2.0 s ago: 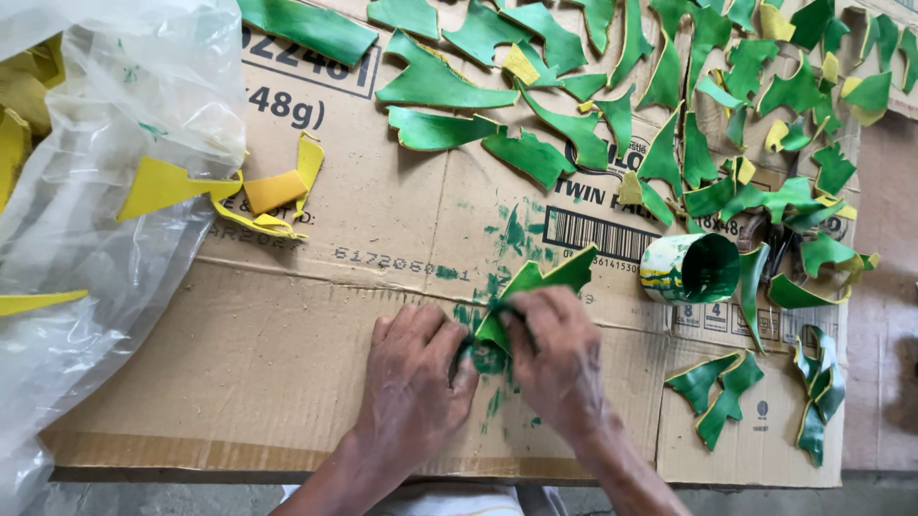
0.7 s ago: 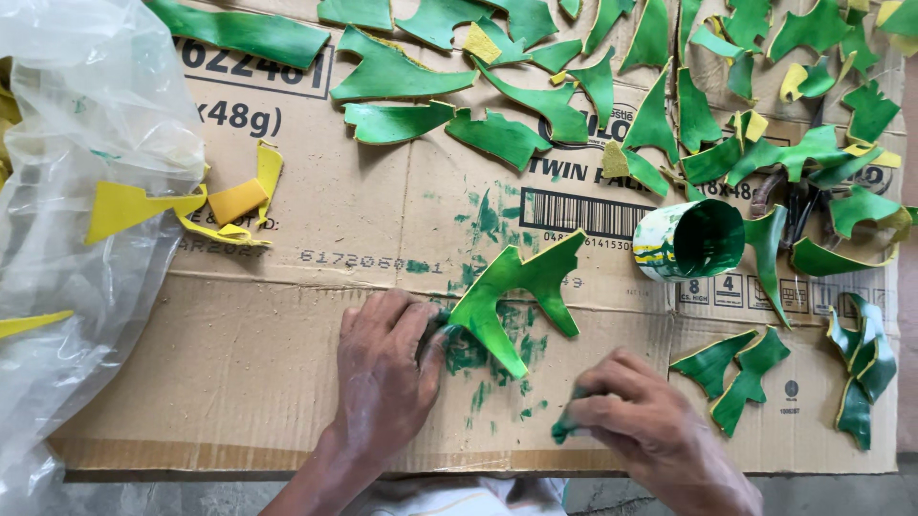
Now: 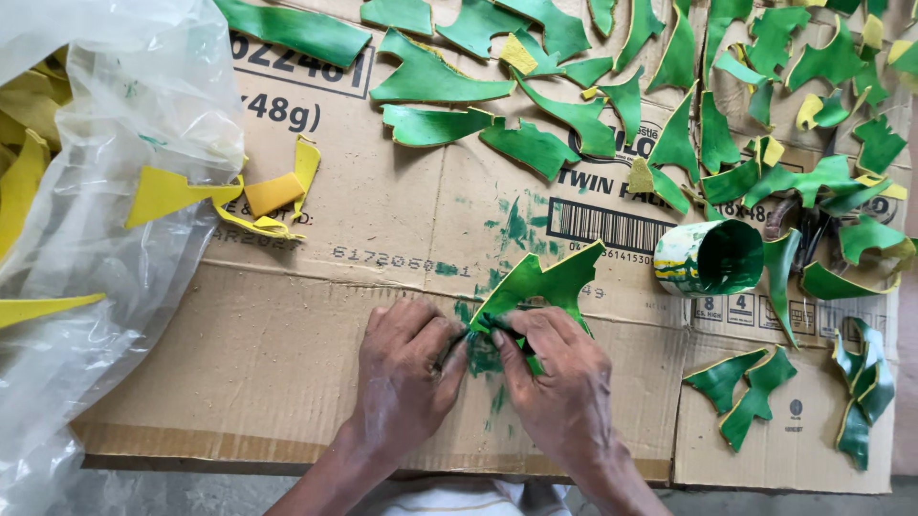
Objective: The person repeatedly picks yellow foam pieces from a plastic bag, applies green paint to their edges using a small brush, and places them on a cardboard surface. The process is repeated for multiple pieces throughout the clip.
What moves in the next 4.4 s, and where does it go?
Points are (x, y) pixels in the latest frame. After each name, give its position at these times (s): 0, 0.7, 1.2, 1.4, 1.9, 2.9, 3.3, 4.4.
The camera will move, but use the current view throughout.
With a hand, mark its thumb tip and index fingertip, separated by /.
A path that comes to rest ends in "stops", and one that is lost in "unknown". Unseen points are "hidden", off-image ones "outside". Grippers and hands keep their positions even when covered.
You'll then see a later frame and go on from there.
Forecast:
green Y-shaped foam piece: (525, 282) (516, 277) (525, 279) (521, 276) (557, 271) (553, 232) (377, 43) (196, 109)
small green paint dauber: (492, 327) (501, 315) (576, 314) (563, 263) (603, 391) (546, 357) (495, 359) (428, 326)
left hand: (465, 348)/(457, 340) (457, 340)/(451, 326) (458, 341)/(453, 319) (449, 337)/(447, 310) (516, 323)/(517, 243) (500, 251)/(543, 198) (348, 106)/outside (180, 152)/(192, 92)
right hand: (500, 338)/(506, 318) (523, 322)/(514, 311) (581, 327)/(588, 311) (568, 280)/(570, 267) (616, 401)/(613, 382) (554, 361)/(559, 347) (506, 361)/(511, 346) (439, 318)/(435, 304)

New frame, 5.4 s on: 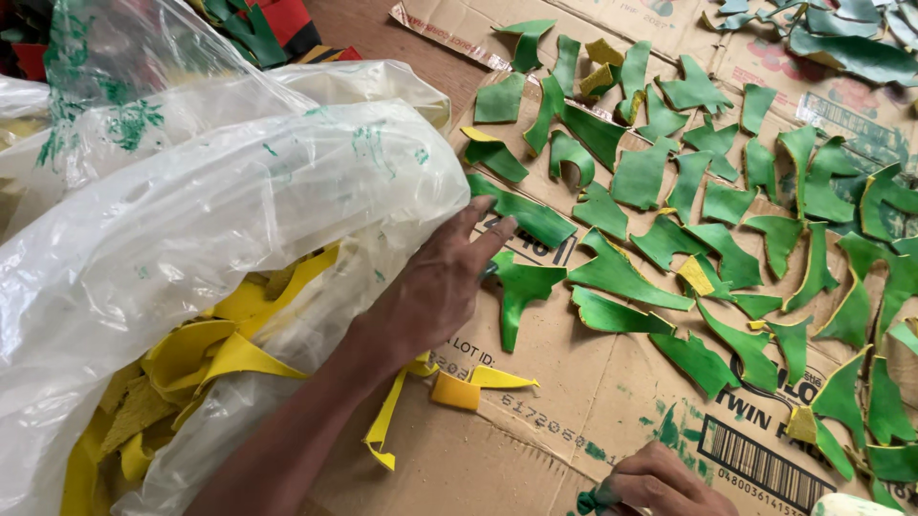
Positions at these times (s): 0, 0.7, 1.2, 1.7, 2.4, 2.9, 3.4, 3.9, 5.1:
small green paint dauber: (590, 500) (573, 499) (559, 488) (480, 499) (502, 489) (518, 486) (503, 490) (503, 494) (511, 473)
bunch of yellow foam pieces: hidden hidden hidden hidden (357, 302) (420, 370) (422, 371) (449, 360) (443, 368)
clear plastic bag of yellow foam: (215, 294) (215, 294) (215, 294) (215, 294) (176, 330) (166, 339) stops
small tapered yellow foam scrap: (499, 378) (499, 378) (474, 382) (466, 387) (466, 387) hidden hidden hidden hidden
left hand: (465, 268)/(506, 218) (410, 386)/(413, 343) (445, 419)/(465, 395) (365, 233)/(353, 228) (334, 356)/(340, 278) (406, 445)/(420, 368) (442, 428)/(425, 362) (462, 392)/(466, 359) (419, 414)/(412, 389)
right hand: (607, 503)/(604, 485) (584, 496)/(586, 486) (569, 483)/(569, 467) (495, 500)/(490, 487) (513, 495)/(515, 476) (532, 490)/(535, 471) (513, 498)/(517, 475) (513, 507)/(517, 485) (519, 474)/(512, 445)

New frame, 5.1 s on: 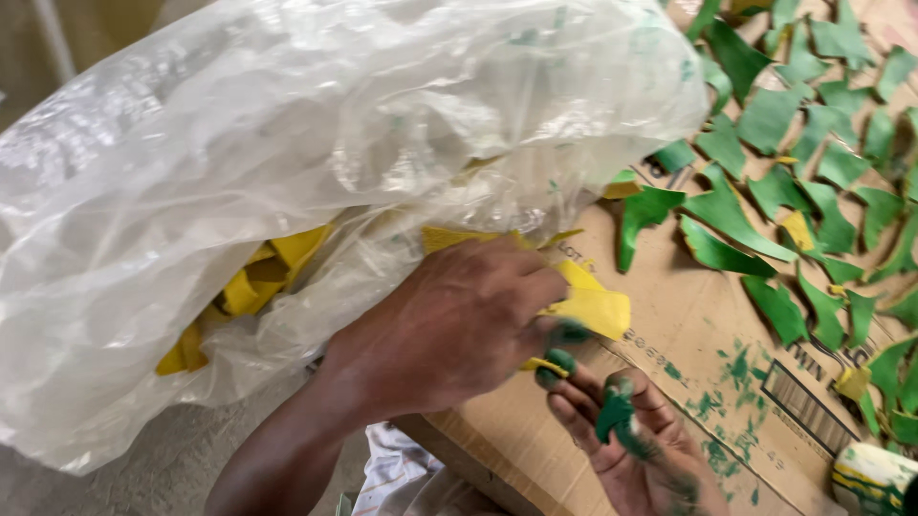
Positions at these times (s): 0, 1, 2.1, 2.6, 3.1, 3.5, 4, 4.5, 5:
small green paint dauber: (614, 416) outside outside outside outside outside outside (805, 510) (776, 459)
long pointed foam piece: (542, 367) hidden (736, 504) (746, 423) (764, 470) outside (785, 502) (780, 500) (786, 482)
left hand: (561, 342)/(546, 314) outside/(786, 440) (865, 455)/outside outside/(732, 474) (677, 493)/(719, 404) (751, 450)/(746, 437) (707, 448)/(748, 420) (701, 493)/(733, 457) outside/(692, 501)
right hand: (626, 419)/(615, 389) outside outside outside outside outside outside (818, 514)/(818, 500) (781, 457)/(780, 445)

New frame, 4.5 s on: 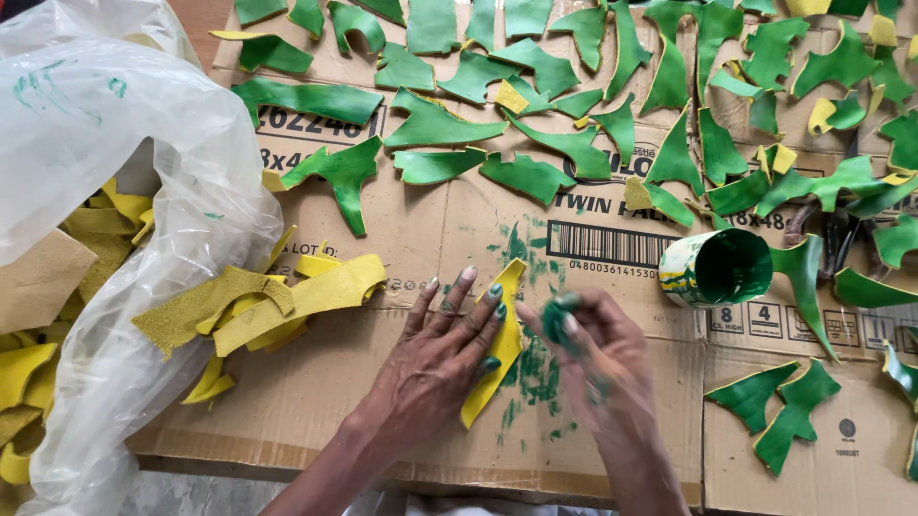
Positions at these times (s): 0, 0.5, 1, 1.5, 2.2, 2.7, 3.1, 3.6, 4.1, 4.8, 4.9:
small green paint dauber: (558, 322) (529, 291) (529, 287) (560, 278) (600, 308) (677, 331) (553, 273) (548, 274) (581, 332) (701, 272) (705, 271)
long pointed foam piece: (501, 341) (496, 323) (492, 289) (497, 325) (507, 355) (507, 343) (509, 348) (502, 358) (501, 347) (532, 328) (534, 331)
left hand: (491, 363)/(501, 313) (474, 426)/(495, 372) (502, 417)/(501, 346) (517, 459)/(514, 399) (544, 362)/(549, 279) (498, 214)/(503, 186) (507, 393)/(511, 284) (467, 488)/(456, 474) (505, 347)/(508, 271) (487, 345)/(498, 266) (488, 363)/(501, 291)
right hand: (566, 320)/(566, 306) (530, 288)/(529, 277) (536, 288)/(534, 278) (570, 279)/(572, 267) (618, 313)/(620, 296) (690, 343)/(685, 322) (557, 272)/(558, 262) (553, 273)/(554, 265) (589, 346)/(598, 328) (703, 275)/(699, 258) (700, 272)/(692, 261)

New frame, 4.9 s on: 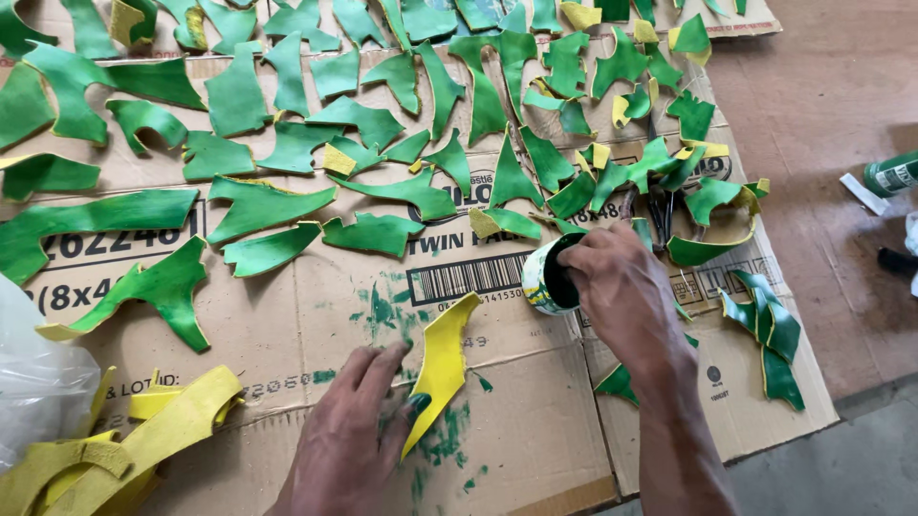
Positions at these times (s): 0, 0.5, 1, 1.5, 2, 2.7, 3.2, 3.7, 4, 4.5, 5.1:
small green paint dauber: (571, 268) (587, 263) (433, 375) (444, 300) (454, 303) (442, 349) (430, 341) (460, 376) (444, 346) (436, 371) (455, 428)
left hand: (405, 414)/(399, 337) (411, 463)/(421, 415) (427, 486)/(440, 417) (426, 486)/(436, 428) (424, 483)/(433, 427) (434, 495)/(439, 434) (435, 490)/(436, 439) (441, 487)/(433, 443) (442, 486)/(431, 446) (441, 483)/(431, 446) (422, 482)/(421, 460)
right hand: (569, 269)/(560, 260) (603, 278)/(601, 255) (445, 381)/(442, 367) (449, 308)/(453, 295) (459, 312)/(462, 300) (447, 355)/(444, 340) (440, 346)/(435, 333) (472, 383)/(466, 371) (455, 356)/(455, 346) (448, 370)/(438, 357) (469, 438)/(458, 422)

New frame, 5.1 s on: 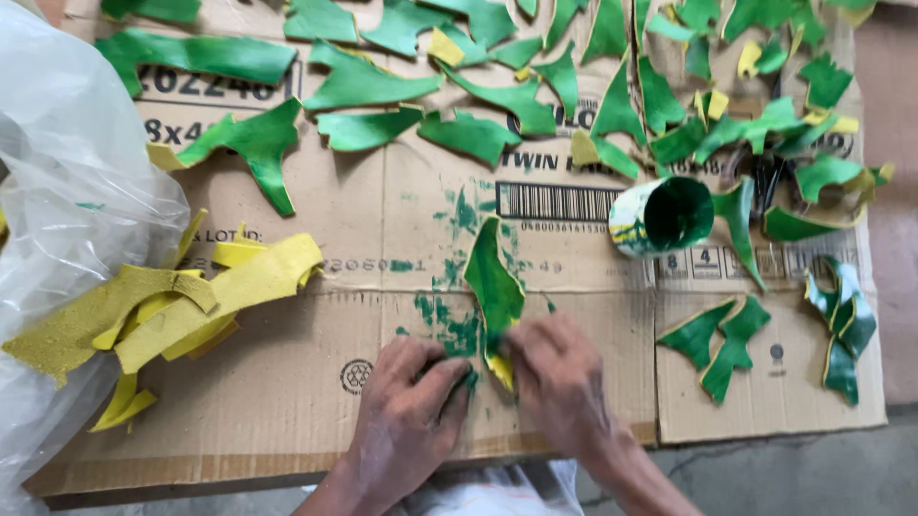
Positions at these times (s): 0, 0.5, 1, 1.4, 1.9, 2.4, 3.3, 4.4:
small green paint dauber: (498, 344) (495, 388) (551, 375) (517, 345) (542, 322) (515, 279) (545, 215) (498, 382)
long pointed foam piece: (495, 295) (483, 312) (516, 301) (515, 301) (512, 302) (504, 308) (490, 294) (509, 322)
left hand: (461, 389)/(465, 368) (458, 382)/(460, 359) (460, 394)/(464, 361) (472, 393)/(475, 366) (474, 403)/(479, 371) (477, 402)/(475, 366) (474, 401)/(463, 368) (484, 289)/(554, 245)
right hand: (508, 356)/(503, 338) (502, 395)/(505, 381) (554, 386)/(565, 377) (519, 348)/(524, 336) (537, 340)/(544, 328) (518, 283)/(523, 271) (558, 233)/(571, 222) (507, 385)/(507, 367)

